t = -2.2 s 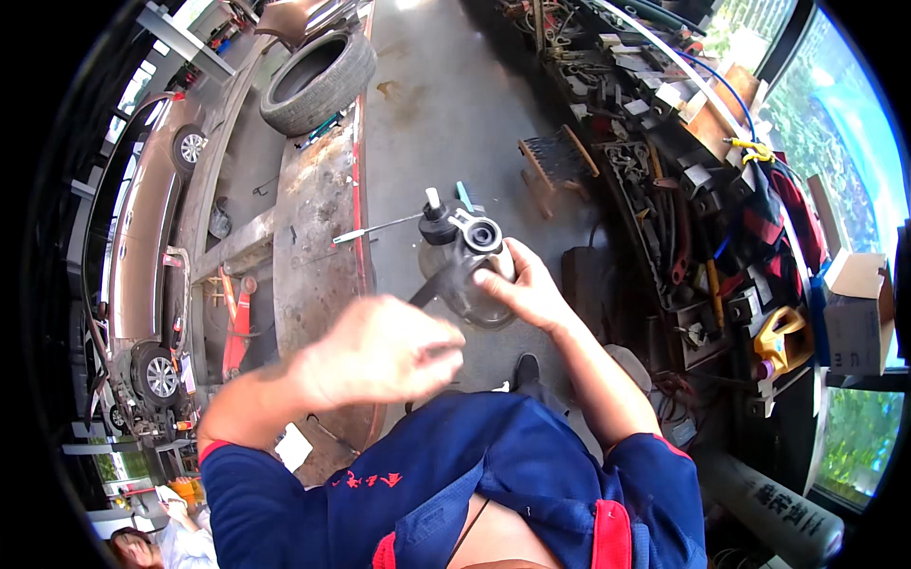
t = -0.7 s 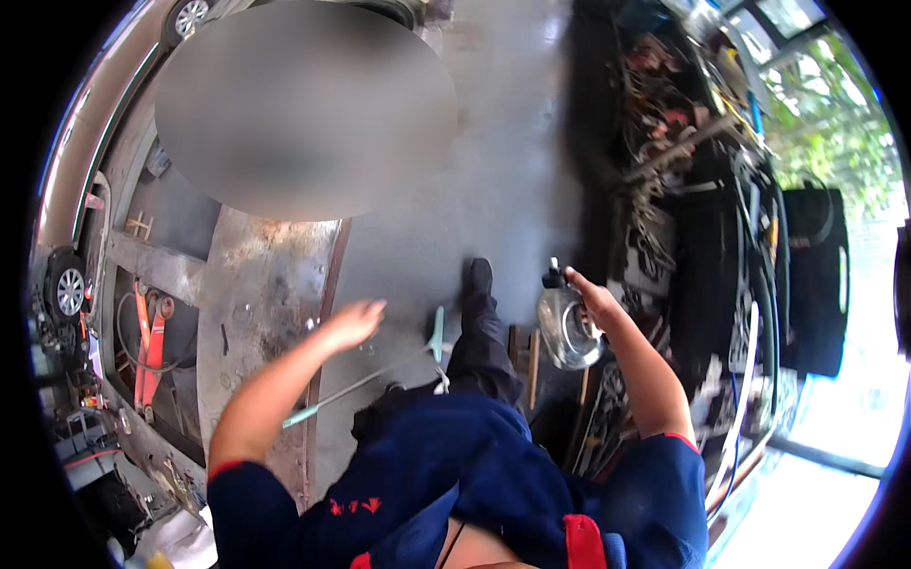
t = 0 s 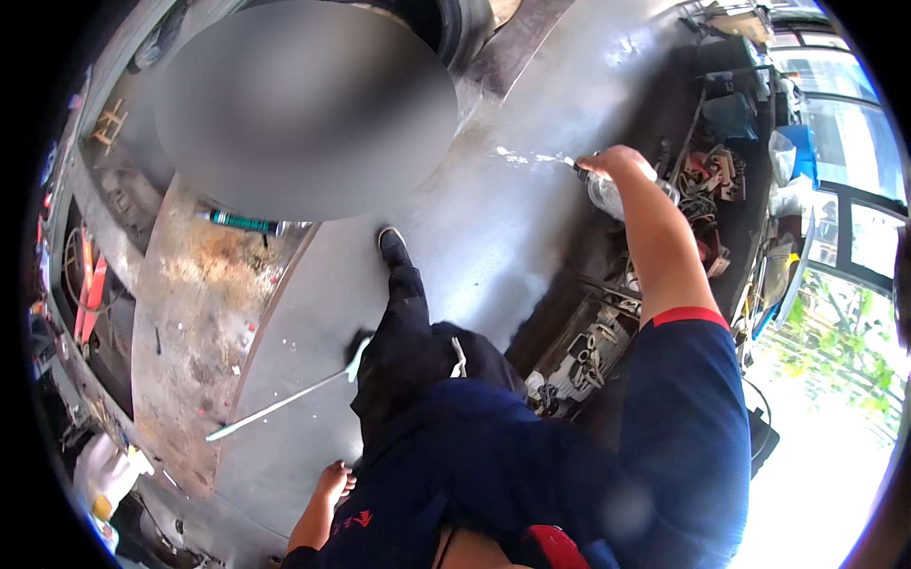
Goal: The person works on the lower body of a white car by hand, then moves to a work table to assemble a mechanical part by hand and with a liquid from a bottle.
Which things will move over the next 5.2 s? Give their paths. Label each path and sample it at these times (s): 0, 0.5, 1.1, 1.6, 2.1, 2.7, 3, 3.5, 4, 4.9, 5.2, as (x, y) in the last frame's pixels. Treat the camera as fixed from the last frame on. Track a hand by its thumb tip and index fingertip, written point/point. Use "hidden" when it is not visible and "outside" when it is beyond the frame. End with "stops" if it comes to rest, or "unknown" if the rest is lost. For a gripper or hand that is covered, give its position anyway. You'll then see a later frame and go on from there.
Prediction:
clear plastic water bottle: (615, 196) (612, 111) (661, 65) (633, 86) (629, 80) (684, 60) (702, 43) (667, 26) (661, 38) (645, 44) (647, 30)
black bottle lid with strap: (582, 171) (578, 93) (616, 61) (595, 73) (592, 62) (627, 52) (644, 37) (618, 29) (612, 38) (593, 37) (612, 33)
left hand: (342, 462)/(349, 472) (362, 404)/(366, 404) (440, 402)/(439, 403) (570, 113)/(568, 92) (583, 72)/(588, 50) (632, 63)/(626, 41) (647, 47)/(637, 28) (621, 39)/(615, 22) (615, 50)/(605, 38) (599, 49)/(595, 38) (617, 40)/(609, 31)
right hand: (580, 163)/(610, 168) (571, 87)/(597, 86) (612, 60)/(626, 57) (591, 75)/(611, 79) (600, 57)/(606, 63) (655, 64)/(650, 56) (663, 46)/(663, 45) (650, 42)/(652, 42) (636, 50)/(639, 47) (625, 42)/(632, 42) (642, 33)/(637, 30)

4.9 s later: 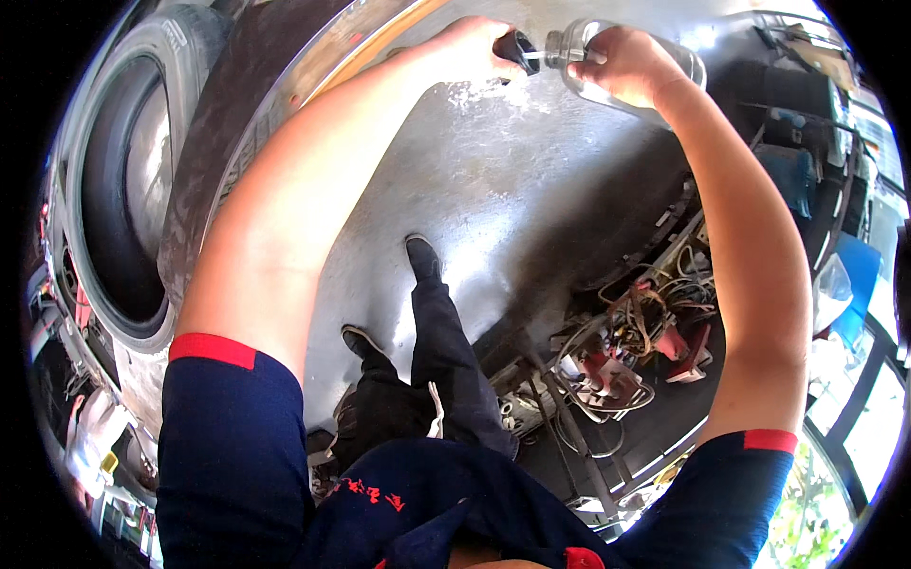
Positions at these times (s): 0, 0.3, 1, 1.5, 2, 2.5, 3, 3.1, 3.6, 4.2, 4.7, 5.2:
clear plastic water bottle: (626, 71) (640, 39) (685, 33) (603, 67) (337, 303) (177, 524) (193, 568) (192, 565) (200, 523) (205, 531) (200, 526) (164, 472)
black bottle lid with strap: (515, 51) (560, 40) (583, 42) (516, 101) (323, 317) (221, 491) (218, 534) (220, 537) (210, 535) (203, 544) (204, 554) (245, 511)
left hand: (522, 78)/(524, 51) (567, 57)/(557, 37) (602, 73)/(588, 45) (531, 122)/(514, 87) (348, 342)/(311, 296) (240, 495)/(202, 487) (227, 537)/(207, 531) (227, 541)/(210, 534) (217, 539)/(210, 536) (209, 550)/(202, 543) (209, 556)/(199, 549) (244, 509)/(246, 511)
right hand: (570, 67)/(597, 63) (624, 45)/(616, 37) (627, 70)/(639, 65) (563, 127)/(568, 129) (357, 367)/(375, 362) (232, 538)/(228, 533) (222, 568)/(214, 568) (220, 566)/(212, 565) (201, 526)/(196, 516) (199, 529)/(203, 526) (200, 527)/(198, 522) (168, 474)/(163, 470)

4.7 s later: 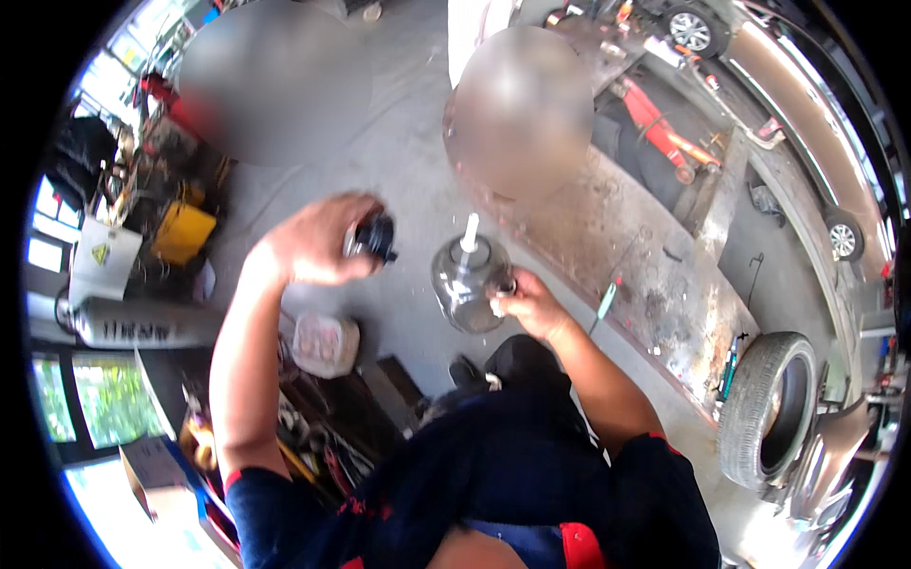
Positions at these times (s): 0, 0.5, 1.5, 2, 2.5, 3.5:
clear plastic water bottle: (473, 282) (487, 146) (522, 47) (523, 50) hidden hidden
black bottle lid with strap: (372, 238) (306, 270) (276, 154) (280, 157) (271, 166) (186, 193)
left hand: (372, 266)/(383, 214) (317, 273)/(302, 267) (282, 159)/(274, 153) (285, 162)/(276, 155) (278, 166)/(270, 161) (190, 190)/(185, 194)
right hand: (497, 304)/(490, 286) (496, 180)/(500, 170) (519, 53)/(526, 52) (522, 64)/(529, 63) (523, 109)/(528, 108) (406, 133)/(405, 136)

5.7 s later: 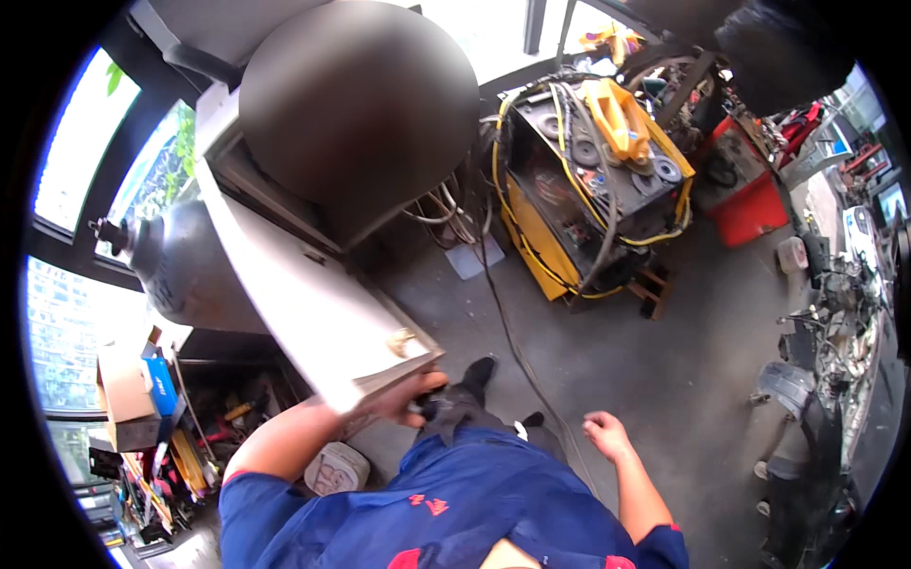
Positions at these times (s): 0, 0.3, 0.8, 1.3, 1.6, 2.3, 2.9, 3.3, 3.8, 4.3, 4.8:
black bottle lid with strap: (426, 404) (464, 312) (492, 239) (582, 491) outside outside outside outside outside outside outside
gray electrical cabinet door with warning sign: (313, 292) (364, 205) hidden hidden hidden hidden (367, 224) stops
left hand: (419, 422)/(443, 381) (451, 331)/(477, 296) (491, 243)/(502, 238) (572, 491)/(585, 487) outside outside outside (562, 448)/(569, 433) (564, 528)/(569, 522) outside outside
right hand: (589, 426)/(587, 420) (558, 504)/(558, 500) (424, 538)/(425, 535) (351, 545)/(353, 542) (325, 528)/(329, 526) outside outside outside outside outside outside

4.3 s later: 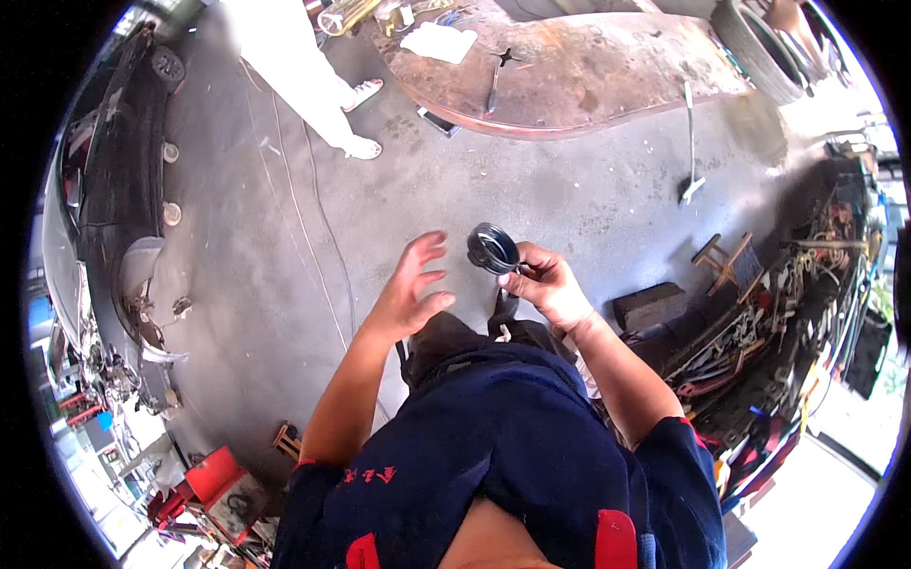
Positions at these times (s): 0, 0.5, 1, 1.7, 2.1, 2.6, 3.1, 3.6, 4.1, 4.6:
clear plastic water bottle: (394, 14) (394, 14) (394, 14) (394, 14) (394, 14) (394, 14) (394, 9) (336, 30) (269, 132) (261, 144)
black bottle lid with strap: (492, 249) (507, 134) (425, 120) (394, 213) (373, 210) (360, 214) (339, 197) (248, 129) (208, 156) (235, 165)
left hand: (450, 296)/(436, 237) (509, 146)/(508, 118) (433, 129)/(423, 117) (405, 209)/(391, 209) (386, 207)/(374, 208) (371, 211)/(359, 215) (350, 184)/(339, 207) (253, 125)/(252, 130) (204, 156)/(217, 148) (243, 164)/(232, 164)
right hand: (502, 283)/(503, 269) (529, 169)/(534, 139) (641, 275)/(636, 279) (623, 142)/(621, 143) (620, 139)/(617, 142) (433, 33)/(439, 27) (402, 23)/(402, 18) (363, 34)/(352, 33) (300, 124)/(284, 137) (285, 138)/(277, 150)

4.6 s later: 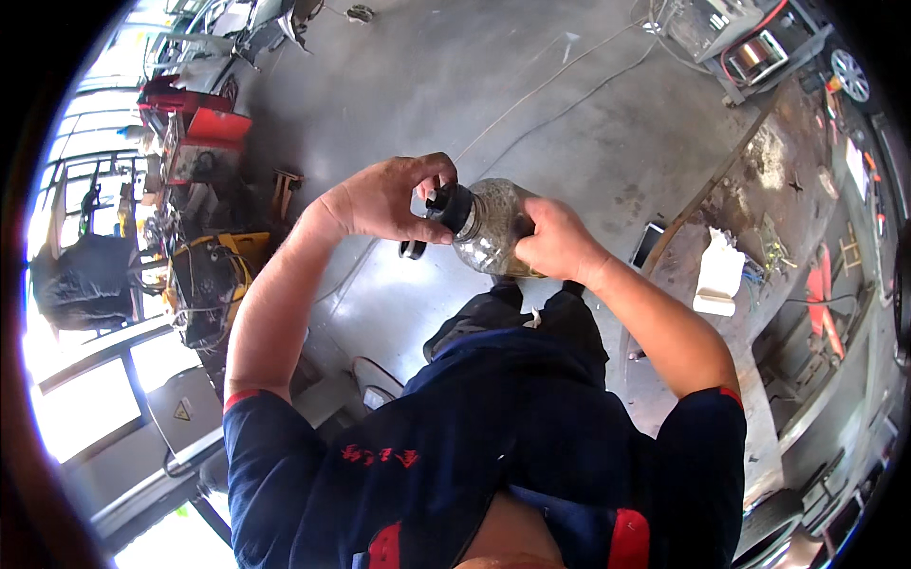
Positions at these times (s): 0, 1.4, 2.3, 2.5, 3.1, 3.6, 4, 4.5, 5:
clear plastic water bottle: (497, 228) (568, 228) (565, 224) (567, 223) (558, 232) (529, 238) (342, 153) (160, 106) (148, 94)
black bottle lid with strap: (450, 209) (513, 212) (557, 186) (530, 205) (555, 201) (537, 184) (364, 175) (164, 121) (154, 92)
left hand: (450, 242)/(454, 188) (530, 214)/(489, 205) (561, 221)/(537, 190) (552, 183)/(489, 180) (541, 216)/(530, 174) (498, 221)/(496, 189) (153, 161)/(162, 142) (293, 267)/(296, 266) (290, 268)/(298, 270)
right hand: (521, 239)/(508, 220) (555, 242)/(555, 228) (557, 238)/(556, 227) (561, 237)/(559, 224) (566, 232)/(559, 214) (530, 211)/(521, 196) (391, 150)/(381, 147) (182, 97)/(191, 96) (163, 81)/(166, 78)

